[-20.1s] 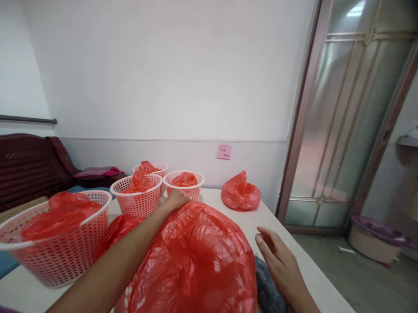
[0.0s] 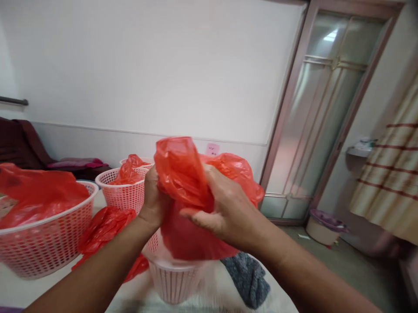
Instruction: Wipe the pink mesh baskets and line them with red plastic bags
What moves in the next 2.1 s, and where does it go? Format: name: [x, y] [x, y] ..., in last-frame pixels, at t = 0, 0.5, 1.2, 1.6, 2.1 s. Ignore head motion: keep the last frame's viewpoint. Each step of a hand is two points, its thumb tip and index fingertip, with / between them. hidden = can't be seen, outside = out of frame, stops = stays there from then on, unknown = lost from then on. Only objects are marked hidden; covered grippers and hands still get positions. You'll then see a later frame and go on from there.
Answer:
filled red plastic bag: [193, 209] [309, 252] [284, 253] [271, 246] [258, 246]
dark gray cloth: [248, 276] [240, 266] [237, 262] [227, 254] [217, 261]
right hand: [190, 208]/[187, 183] [294, 211]/[295, 213] [292, 232]/[290, 230] [276, 232]/[274, 230] [260, 234]/[261, 230]

